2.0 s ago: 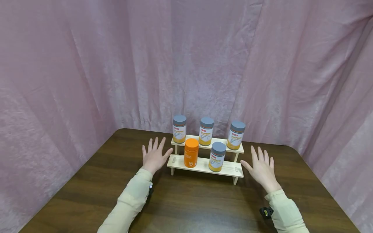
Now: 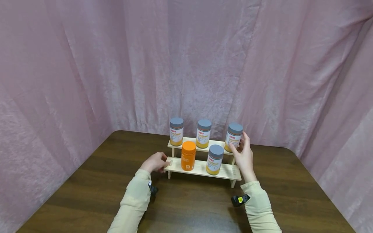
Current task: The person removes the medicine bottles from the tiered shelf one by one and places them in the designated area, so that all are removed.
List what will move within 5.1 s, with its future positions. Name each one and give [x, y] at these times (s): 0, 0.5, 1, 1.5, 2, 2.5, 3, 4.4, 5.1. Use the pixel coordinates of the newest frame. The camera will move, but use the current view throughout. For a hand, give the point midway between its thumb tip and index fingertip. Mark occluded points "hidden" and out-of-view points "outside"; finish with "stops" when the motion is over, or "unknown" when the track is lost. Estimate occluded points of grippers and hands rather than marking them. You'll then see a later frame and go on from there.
grey-lidded white and yellow medicine bottle: [233, 138] [233, 137] [240, 136] [251, 137] [254, 141] [254, 146] [253, 151] [251, 160] [250, 159]
right hand: [234, 137] [234, 137] [242, 136] [253, 138] [256, 141] [255, 146] [253, 151] [254, 157] [259, 142]

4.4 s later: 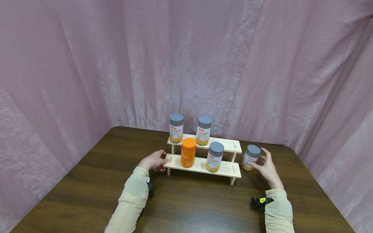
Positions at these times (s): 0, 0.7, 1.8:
right hand: [253, 154] [260, 139] [217, 127]

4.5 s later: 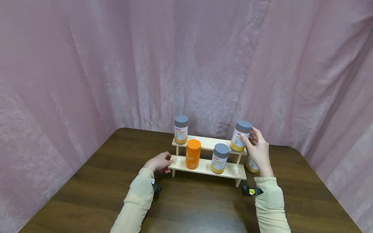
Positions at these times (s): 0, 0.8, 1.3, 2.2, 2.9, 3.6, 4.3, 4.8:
grey-lidded white and yellow medicine bottle: [241, 136] [255, 138] [267, 140] [286, 146] [280, 154] [274, 159] stops
right hand: [243, 131] [258, 133] [271, 136] [291, 143] [284, 152] [277, 156] stops

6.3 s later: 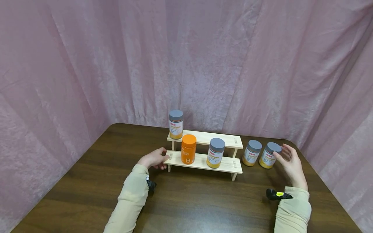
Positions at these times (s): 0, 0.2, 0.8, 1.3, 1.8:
right hand: [277, 148] [278, 145] [265, 139] [255, 136] [234, 131]

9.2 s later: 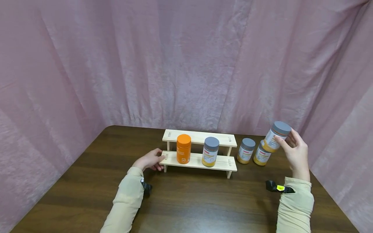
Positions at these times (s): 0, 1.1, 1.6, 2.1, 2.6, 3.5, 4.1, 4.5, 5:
grey-lidded white and yellow medicine bottle: [276, 137] [285, 152] [283, 157] [281, 157] stops
right hand: [277, 132] [285, 145] [285, 151] [283, 151] [284, 151] [283, 150] [283, 151] [292, 147] [294, 141]

